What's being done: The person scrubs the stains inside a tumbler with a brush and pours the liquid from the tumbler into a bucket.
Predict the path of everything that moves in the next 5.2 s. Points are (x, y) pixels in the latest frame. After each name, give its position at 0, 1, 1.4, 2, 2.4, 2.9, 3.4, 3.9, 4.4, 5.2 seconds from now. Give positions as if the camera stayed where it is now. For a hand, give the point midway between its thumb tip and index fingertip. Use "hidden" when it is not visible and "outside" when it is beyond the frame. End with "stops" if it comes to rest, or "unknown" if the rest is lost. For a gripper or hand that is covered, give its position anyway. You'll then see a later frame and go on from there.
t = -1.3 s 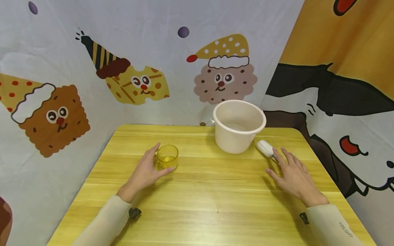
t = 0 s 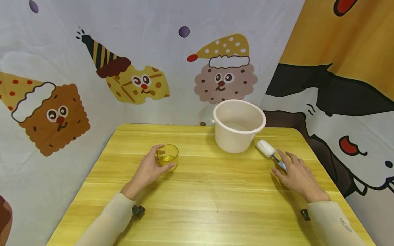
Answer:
yellow transparent tumbler: (167, 157) (171, 159) (175, 161) (180, 163) (185, 166) (189, 167) stops
left hand: (169, 155) (172, 157) (177, 160) (183, 163) (187, 165) (191, 167) stops
right hand: (277, 161) (278, 163) (278, 163) (278, 163) (280, 163) (281, 165) (282, 167) stops

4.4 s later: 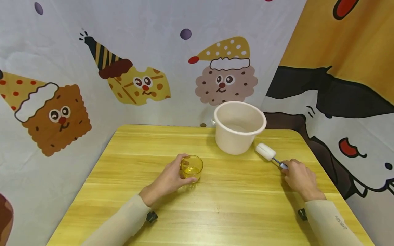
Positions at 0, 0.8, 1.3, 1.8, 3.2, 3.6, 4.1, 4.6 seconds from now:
white sponge brush with blue handle: (283, 165) (283, 166) (277, 167) (267, 165) (245, 160) (242, 159) (237, 160) (231, 159)
right hand: (285, 168) (285, 168) (278, 168) (268, 167) (247, 161) (244, 160) (240, 160) (237, 159)

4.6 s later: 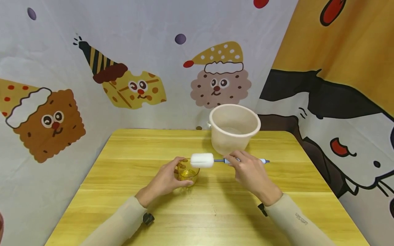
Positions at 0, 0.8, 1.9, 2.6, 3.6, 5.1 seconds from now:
white sponge brush with blue handle: (227, 161) (220, 160) (207, 156) (201, 157) stops
right hand: (233, 160) (224, 160) (207, 156) (201, 160) stops

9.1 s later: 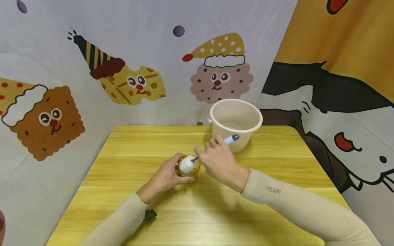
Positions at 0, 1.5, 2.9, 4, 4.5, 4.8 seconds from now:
right hand: (206, 156) (202, 156) (201, 158) (200, 157) (200, 161) (199, 161)

